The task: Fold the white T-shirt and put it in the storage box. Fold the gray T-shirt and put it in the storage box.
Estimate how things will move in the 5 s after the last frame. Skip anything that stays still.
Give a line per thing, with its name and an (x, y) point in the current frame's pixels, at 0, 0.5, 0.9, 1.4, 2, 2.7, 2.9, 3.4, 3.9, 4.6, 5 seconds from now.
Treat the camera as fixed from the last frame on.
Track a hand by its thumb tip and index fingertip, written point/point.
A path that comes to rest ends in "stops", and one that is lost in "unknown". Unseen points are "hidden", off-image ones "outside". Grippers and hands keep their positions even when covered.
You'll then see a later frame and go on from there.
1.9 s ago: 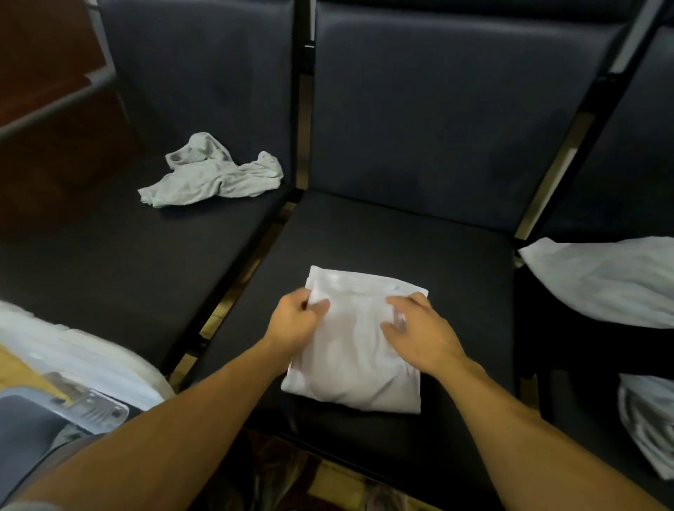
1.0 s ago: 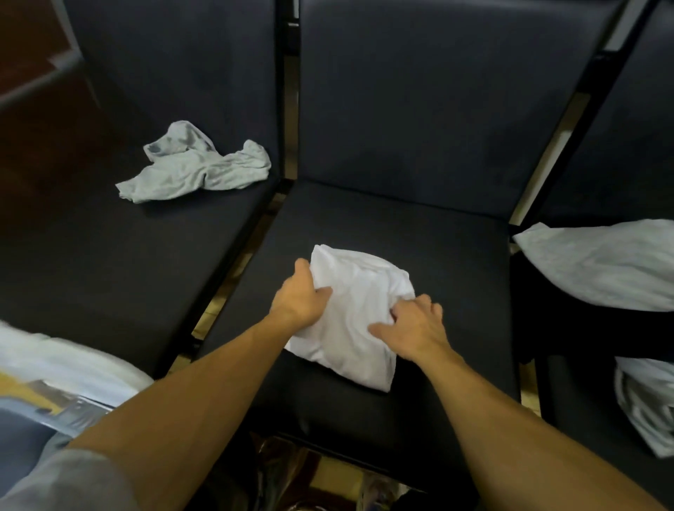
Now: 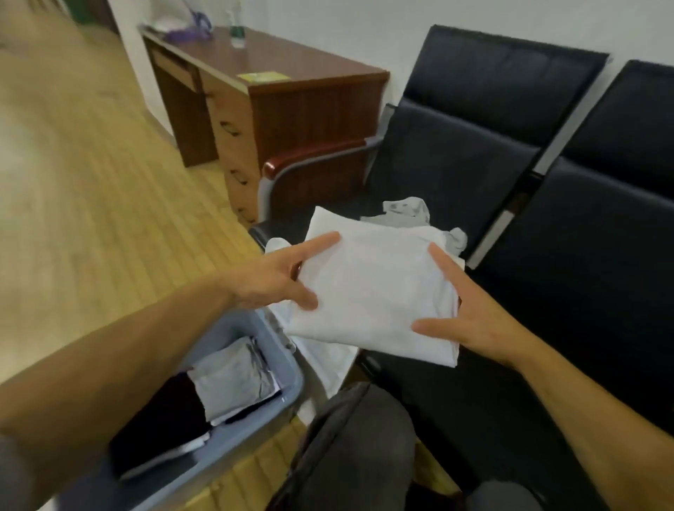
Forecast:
white T-shirt: (374, 287) (204, 307) (162, 398) (158, 407) (171, 374) hidden hidden hidden hidden hidden hidden
gray sleeveless T-shirt: (411, 217) (411, 217) (411, 217) (411, 217) (411, 217) (411, 217) (411, 217) (421, 211) (479, 191) outside outside
left hand: (317, 304)/(340, 240) (172, 351)/(176, 291) (135, 426)/(130, 376) (119, 415)/(113, 411) (214, 286)/(217, 294) (410, 249)/(411, 251) (401, 249)/(401, 251) (407, 234)/(406, 237) (489, 199)/(494, 179) outside outside
right hand: (410, 325)/(433, 244) (241, 327)/(243, 267) (192, 401)/(181, 361) (192, 373)/(191, 378) (225, 279)/(236, 290) (421, 252)/(421, 248) (412, 246)/(419, 223) (439, 185)/(439, 181) (519, 125)/(517, 123) outside outside

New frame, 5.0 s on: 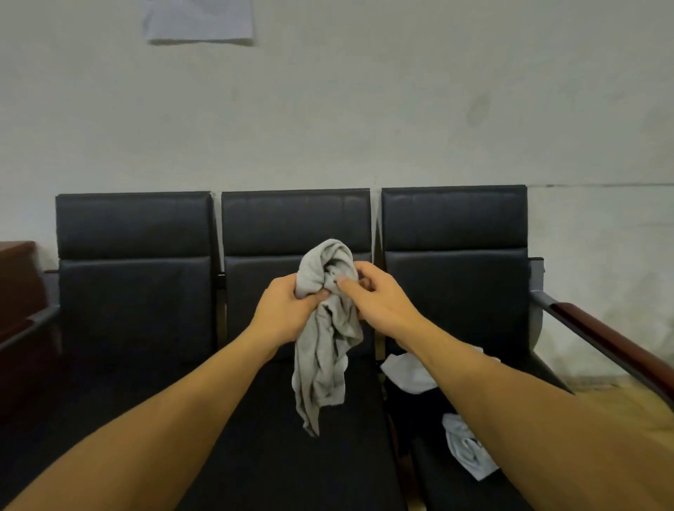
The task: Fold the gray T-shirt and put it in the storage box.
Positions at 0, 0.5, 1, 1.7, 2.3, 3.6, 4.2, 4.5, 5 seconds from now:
gray sleeveless T-shirt: (325, 332) (291, 390) (302, 426) (309, 401) (267, 425) (295, 427) (307, 408) (290, 439) (299, 401)
left hand: (327, 288)/(328, 286) (293, 355)/(304, 339) (295, 379)/(285, 386) (246, 319)/(255, 325) (273, 301)/(276, 311) (164, 352)/(175, 353) (276, 292)/(279, 287) (280, 324)/(273, 337) (245, 297)/(243, 299)
right hand: (337, 278)/(336, 270) (296, 380)/(316, 317) (326, 373)/(318, 369) (393, 351)/(385, 354) (315, 357)/(316, 367) (410, 341)/(406, 358) (307, 280)/(295, 276) (296, 324)/(285, 328) (340, 288)/(338, 286)

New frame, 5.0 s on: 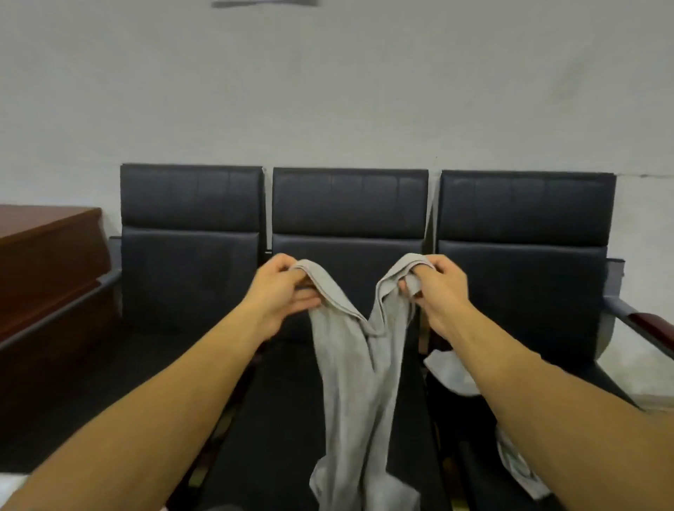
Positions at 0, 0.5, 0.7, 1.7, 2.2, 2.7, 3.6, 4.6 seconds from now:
gray sleeveless T-shirt: (360, 379) (346, 289) (346, 398) (349, 433) (345, 405) (345, 397) (351, 399) (344, 414)
left hand: (310, 268)/(308, 270) (244, 265)/(241, 266) (250, 424)/(247, 416) (320, 415)/(307, 393) (317, 340)/(309, 346) (323, 322)/(323, 326) (322, 342)/(331, 359) (325, 390)/(324, 396)
right hand: (408, 267)/(407, 264) (470, 287)/(458, 279) (448, 445)/(440, 450) (382, 413)/(389, 406) (361, 343)/(367, 345) (374, 330)/(372, 331) (394, 349)/(388, 356) (357, 376)/(368, 374)

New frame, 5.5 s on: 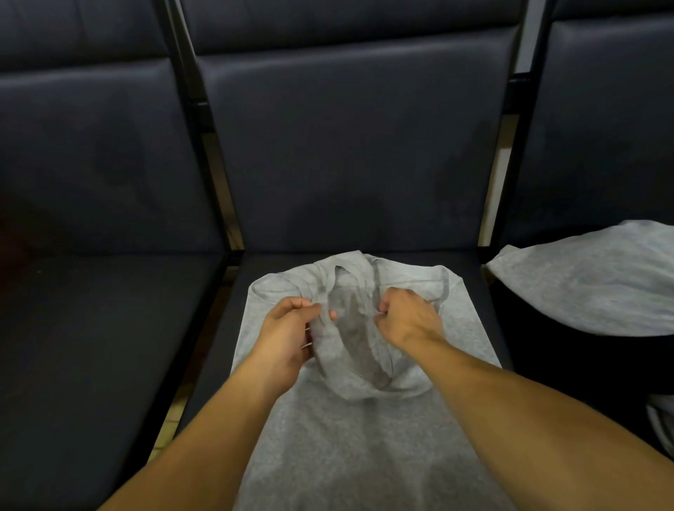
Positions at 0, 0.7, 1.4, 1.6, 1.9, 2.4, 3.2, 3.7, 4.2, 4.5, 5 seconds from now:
gray sleeveless T-shirt: (363, 385) outside (396, 500) (402, 501) outside (385, 483) (428, 435) (409, 469) (402, 442) (405, 436) (413, 420)
left hand: (321, 310)/(318, 303) (290, 345)/(308, 342) (331, 488)/(320, 502) (308, 472)/(308, 502) outside (247, 491)/(236, 481) (371, 461)/(349, 420) outside/(223, 459) (263, 367)/(260, 389) (292, 368)/(281, 390) (298, 339)/(297, 347)
right hand: (380, 314)/(386, 309) (488, 369)/(484, 352) (461, 478)/(483, 496) (466, 457)/(477, 474) (492, 481)/(507, 491) outside/(413, 456) outside/(438, 456) (463, 417)/(481, 435) (477, 374)/(468, 380) (494, 417)/(497, 425) (532, 402)/(526, 406)

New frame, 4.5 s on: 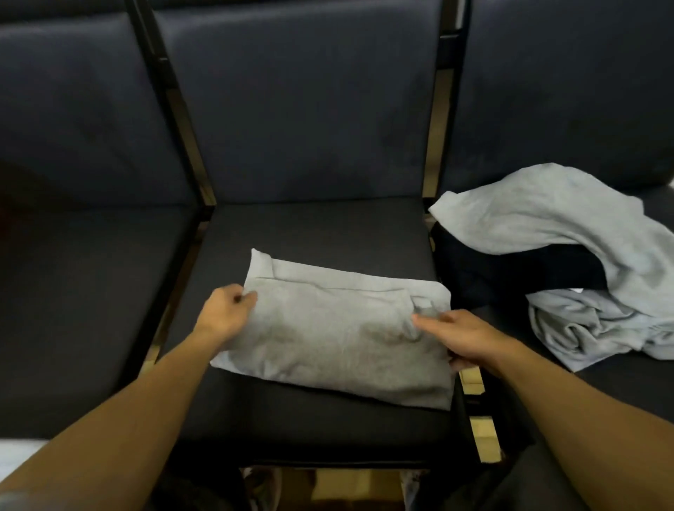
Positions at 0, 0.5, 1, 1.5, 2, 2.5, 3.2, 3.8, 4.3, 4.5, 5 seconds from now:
gray sleeveless T-shirt: (339, 332) (348, 324) (337, 323) (332, 318) (285, 303) (272, 314) (310, 333) (318, 330) (212, 382) outside outside
left hand: (255, 293)/(246, 310) (260, 272)/(260, 278) (308, 299)/(296, 275) (341, 357)/(318, 307) (340, 386)/(307, 327) (335, 385)/(315, 352) (262, 312)/(267, 323) (284, 320)/(273, 316) (125, 387)/(134, 330) outside unknown
right hand: (409, 318)/(416, 328) (443, 309)/(440, 313) (412, 321)/(452, 318) (402, 317)/(410, 318) (322, 254)/(314, 246) (285, 323)/(274, 303) (322, 340)/(325, 317) (345, 326)/(341, 280) (297, 373)/(291, 290) (124, 496)/(119, 310) outside

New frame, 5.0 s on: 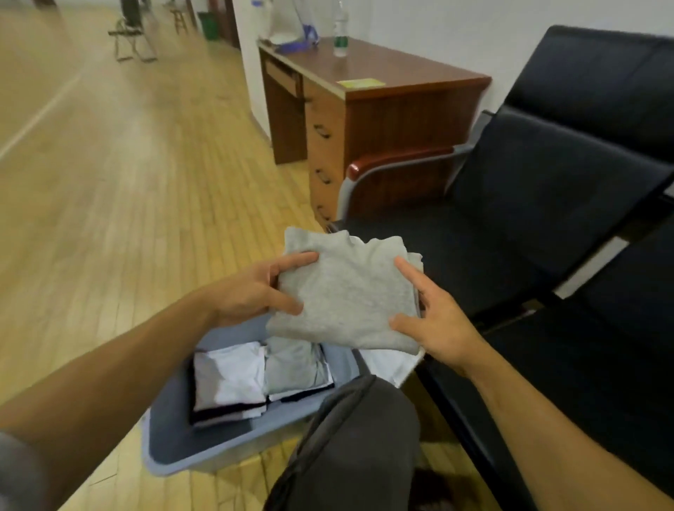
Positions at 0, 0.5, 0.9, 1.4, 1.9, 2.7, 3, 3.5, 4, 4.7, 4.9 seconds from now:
gray sleeveless T-shirt: (345, 292) (289, 331) (291, 360) (290, 368) (290, 368) hidden hidden hidden hidden hidden hidden
left hand: (301, 313)/(321, 261) (264, 351)/(270, 316) (278, 375)/(272, 352) (273, 340)/(273, 334) (336, 286)/(344, 292) outside outside outside unknown
right hand: (388, 316)/(395, 256) (318, 340)/(309, 309) (312, 363)/(310, 339) (296, 327)/(294, 331) (343, 286)/(338, 289) outside outside unknown

